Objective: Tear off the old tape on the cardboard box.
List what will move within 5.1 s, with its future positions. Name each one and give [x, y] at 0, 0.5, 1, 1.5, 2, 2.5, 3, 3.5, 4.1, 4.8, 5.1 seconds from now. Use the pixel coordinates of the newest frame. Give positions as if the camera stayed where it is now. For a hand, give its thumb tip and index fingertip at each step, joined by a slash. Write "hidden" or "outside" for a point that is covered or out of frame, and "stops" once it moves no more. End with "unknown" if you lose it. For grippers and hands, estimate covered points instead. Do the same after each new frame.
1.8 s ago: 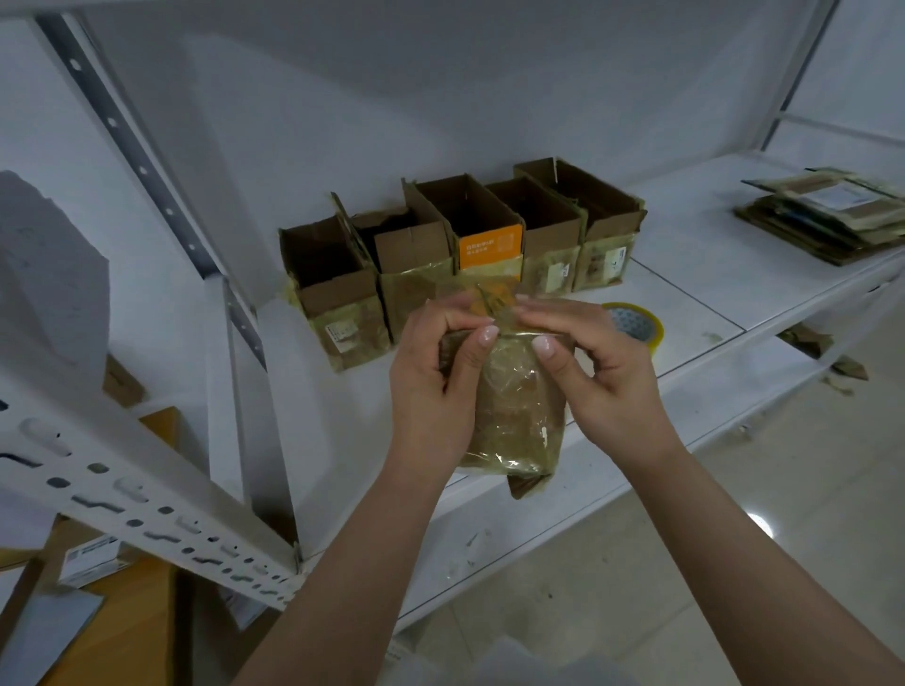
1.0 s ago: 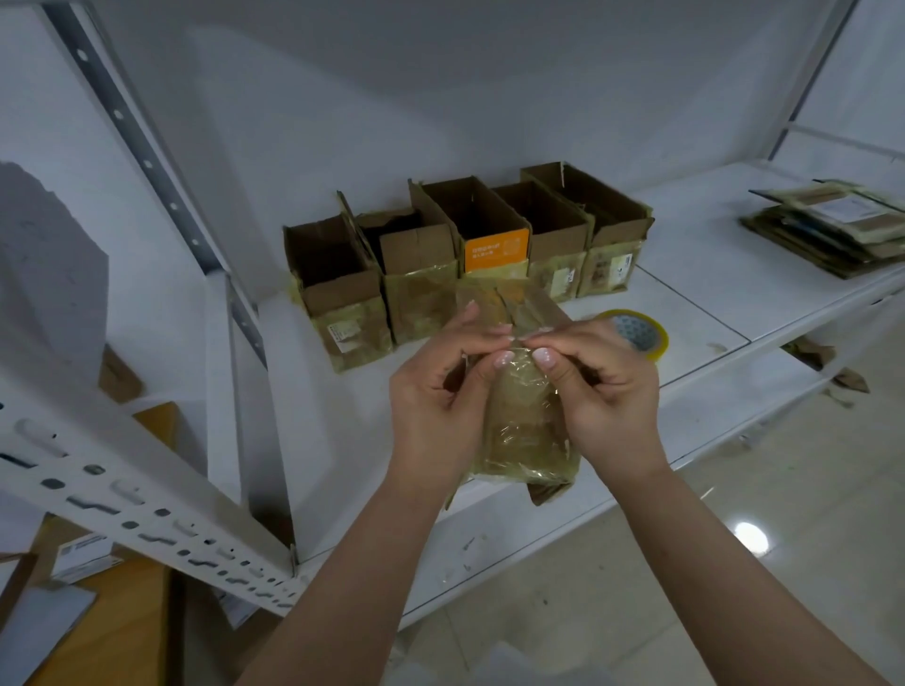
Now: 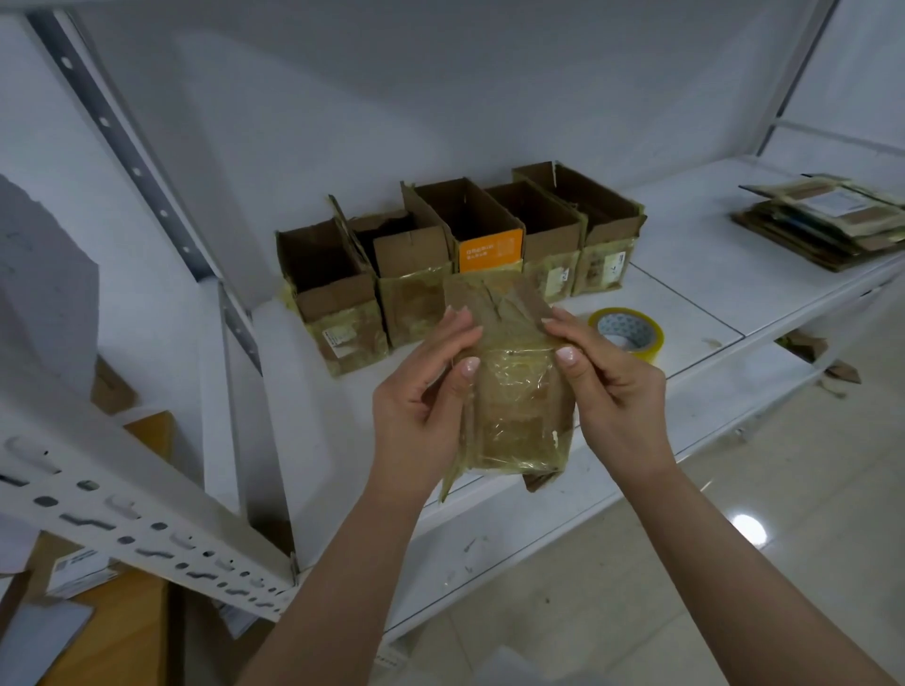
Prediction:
small taped cardboard box: [512, 379] [510, 377] [518, 338] [537, 361] [517, 384] [533, 378] [711, 312] [778, 288] [694, 198] [618, 216] [628, 212]
left hand: [471, 361]/[470, 324] [508, 355]/[503, 314] [461, 326]/[448, 281] [485, 393]/[479, 366] [534, 414]/[480, 361] [501, 392]/[488, 375] [691, 321]/[677, 287] [774, 288]/[755, 266] [700, 184]/[671, 177] [631, 204]/[613, 177] [645, 203]/[612, 172]
right hand: [559, 346]/[551, 316] [555, 335]/[548, 300] [590, 330]/[551, 358] [557, 343]/[568, 326] [557, 365]/[565, 327] [583, 385]/[591, 388] [791, 323]/[793, 318] [859, 283]/[865, 286] [748, 179]/[763, 180] [653, 198]/[655, 191] [666, 186]/[670, 163]

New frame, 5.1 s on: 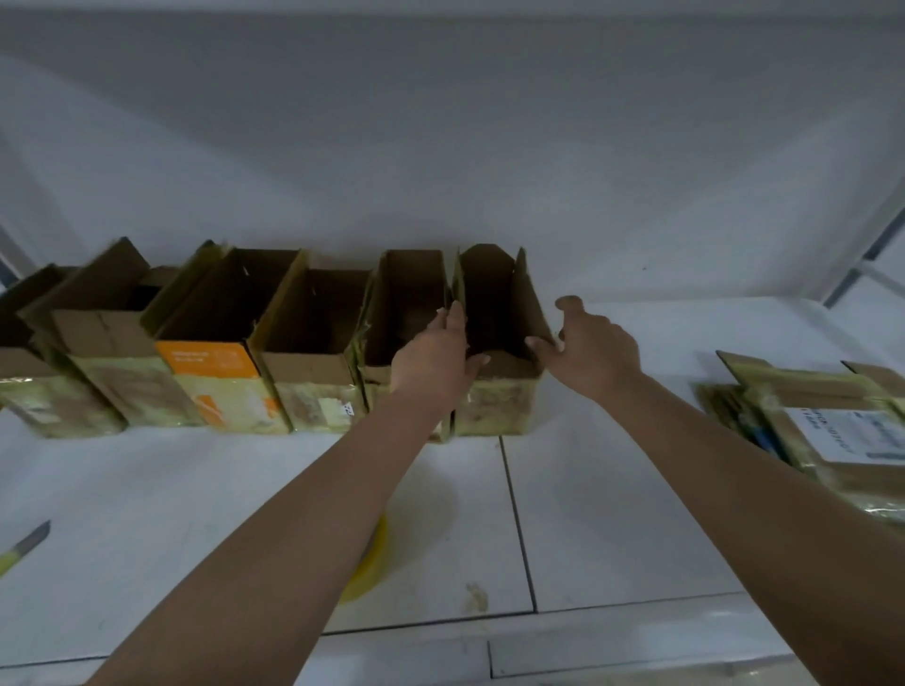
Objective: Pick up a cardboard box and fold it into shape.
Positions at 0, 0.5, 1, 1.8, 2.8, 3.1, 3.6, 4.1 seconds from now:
cardboard box with white shipping label: [841, 433] [841, 433] [841, 433] [844, 454] outside [888, 415] [732, 550] outside
left hand: [483, 350]/[453, 293] [626, 371]/[618, 322] [874, 458]/[858, 412] [851, 481]/[764, 410] [842, 355]/[813, 332] [757, 332]/[756, 332] [594, 432]/[606, 392] outside/[277, 661]
right hand: [527, 333]/[560, 301] [684, 394]/[711, 358] outside outside outside outside outside unknown

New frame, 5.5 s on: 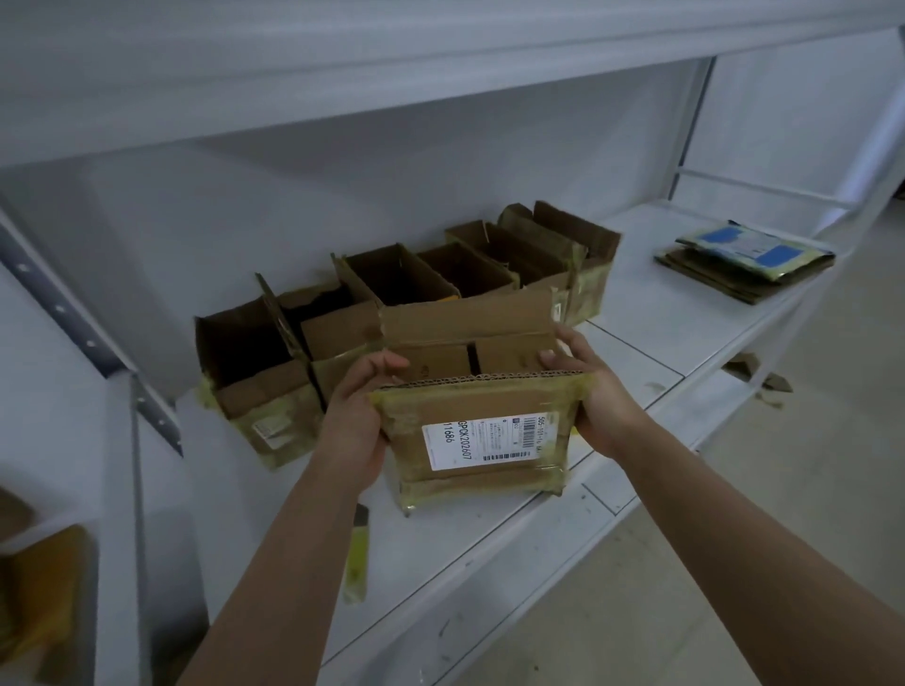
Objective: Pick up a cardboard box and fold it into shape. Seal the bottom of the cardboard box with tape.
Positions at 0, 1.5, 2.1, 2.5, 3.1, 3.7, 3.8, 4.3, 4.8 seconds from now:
cardboard box with white shipping label: [478, 417] [457, 418] [451, 421] [454, 418] [456, 436] [479, 446] [476, 453] [474, 460] [474, 460]
yellow tape roll: [557, 393] [557, 393] [557, 393] [570, 395] [588, 330] [543, 352] [541, 363] [528, 396] [512, 396]
left hand: [392, 381]/[406, 367] [375, 356]/[353, 339] [481, 434]/[471, 344] [488, 427]/[474, 339] [496, 431]/[468, 353] [521, 444]/[487, 367] [520, 463]/[483, 384] [484, 391]/[461, 349] [441, 364]/[455, 340]
right hand: [539, 351]/[535, 323] [523, 370]/[524, 353] [552, 357]/[541, 356] [576, 424]/[552, 391] [566, 295]/[569, 310] [519, 307]/[526, 320] [516, 311]/[522, 317] [475, 362]/[477, 377] [469, 357]/[484, 389]

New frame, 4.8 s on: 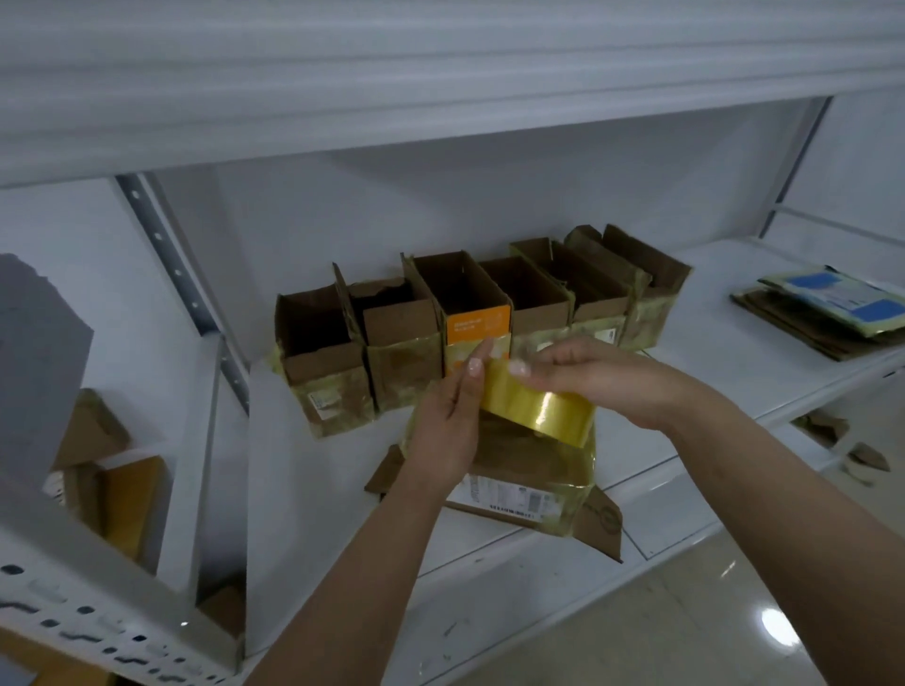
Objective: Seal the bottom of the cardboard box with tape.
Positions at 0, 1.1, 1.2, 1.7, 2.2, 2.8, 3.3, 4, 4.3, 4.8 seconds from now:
cardboard box with white shipping label: [505, 471] [505, 471] [505, 471] [505, 471] [505, 471] [505, 471] [505, 471] [501, 469] [508, 454] [504, 450]
yellow tape roll: [537, 403] [568, 414] [572, 421] [567, 430] [552, 426] [553, 421] [551, 421] [549, 407] [672, 460] [633, 501]
left hand: [478, 364]/[496, 345] [424, 377]/[449, 382] [425, 375]/[450, 381] [400, 378]/[412, 366] [407, 409]/[428, 427] [398, 426]/[410, 428] [435, 391]/[441, 412] [503, 416]/[495, 405] [527, 389]/[502, 407] [522, 389]/[513, 381]
right hand: [500, 358]/[513, 392] [547, 377]/[544, 395] [546, 381]/[542, 398] [508, 379]/[538, 398] [487, 374]/[531, 396] [488, 372]/[515, 385] [485, 361]/[532, 378] [542, 364]/[525, 387] [601, 403]/[645, 432] [581, 448]/[612, 469]

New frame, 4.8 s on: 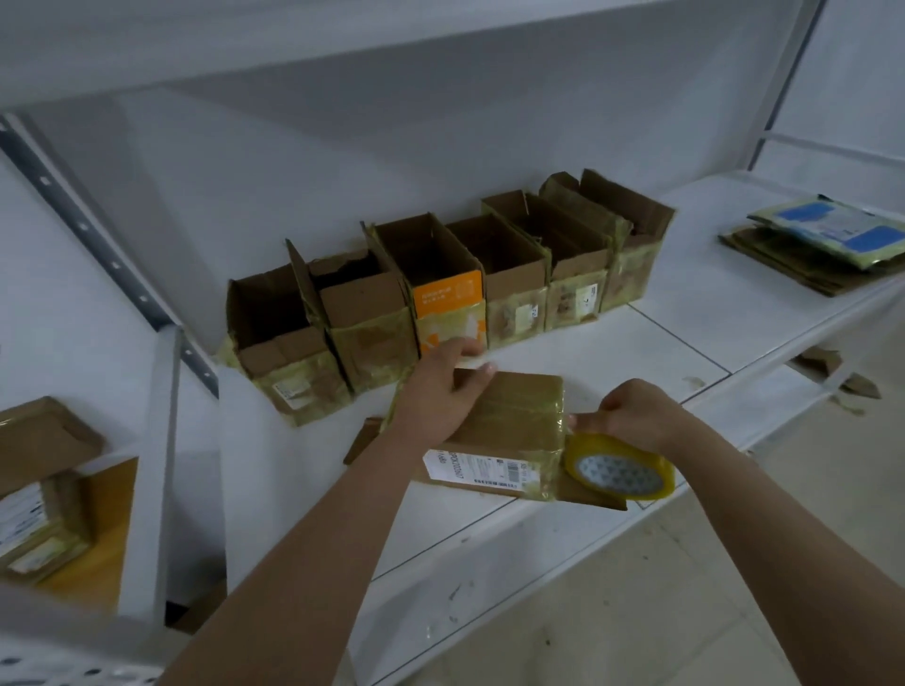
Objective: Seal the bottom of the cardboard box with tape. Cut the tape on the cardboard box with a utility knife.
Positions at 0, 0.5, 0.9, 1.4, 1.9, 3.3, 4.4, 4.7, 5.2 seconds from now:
yellow tape roll: [618, 467] [610, 451] [610, 456] [612, 469] [669, 496] [663, 496] [616, 455] [584, 462] [587, 464]
yellow utility knife: [354, 513] [354, 513] [351, 507] [580, 359] [590, 352] [603, 363] [539, 422] [472, 444] [458, 392]
left hand: [494, 361]/[485, 353] [371, 484]/[335, 482] [357, 479]/[344, 494] [557, 347]/[565, 380] [566, 357]/[578, 375] [576, 378]/[554, 392] [504, 461]/[540, 420] [509, 477]/[513, 418] [527, 390]/[511, 394]
right hand: [562, 417]/[595, 435] [564, 402]/[592, 422] [562, 405]/[589, 424] [563, 423]/[582, 443] [594, 450]/[600, 430] [611, 426]/[603, 441] [584, 380]/[570, 393] [540, 393]/[530, 405] [532, 391]/[521, 408]

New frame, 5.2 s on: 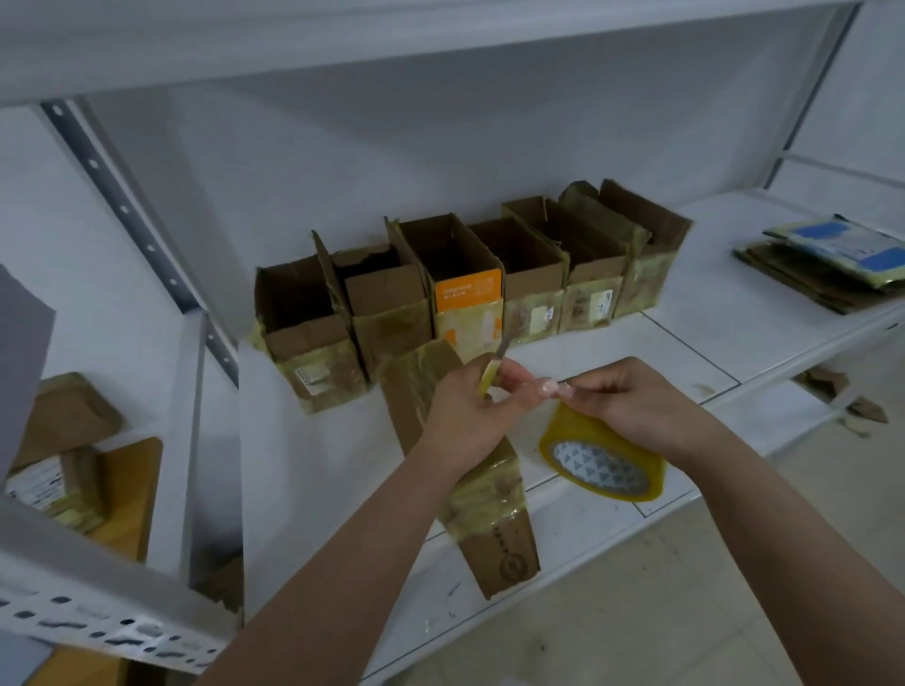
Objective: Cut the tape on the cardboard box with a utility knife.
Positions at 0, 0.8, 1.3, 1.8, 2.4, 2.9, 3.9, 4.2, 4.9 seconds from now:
cardboard box with white shipping label: [452, 450] [452, 450] [452, 450] [452, 450] [452, 450] [471, 439] [486, 432] stops
yellow tape roll: [602, 455] [564, 433] [589, 463] [595, 443] [604, 448] [606, 450] [608, 472] [612, 473] [685, 498]
yellow utility knife: [491, 372] [418, 396] [339, 517] [378, 512] [407, 499] [414, 460] [529, 386] [519, 388] [577, 454]
left hand: [548, 382]/[531, 386] [458, 378]/[455, 416] [376, 489]/[380, 530] [409, 487]/[412, 522] [438, 474]/[442, 523] [446, 433]/[420, 416] [532, 378]/[536, 425] [518, 387]/[524, 430] [572, 440]/[540, 470]
right hand: [552, 383]/[541, 399] [533, 381]/[508, 377] [504, 470]/[457, 428] [510, 447]/[493, 442] [532, 442]/[514, 440] [538, 445]/[518, 440] [549, 453]/[525, 429] [600, 429]/[565, 414] [605, 438]/[600, 455]

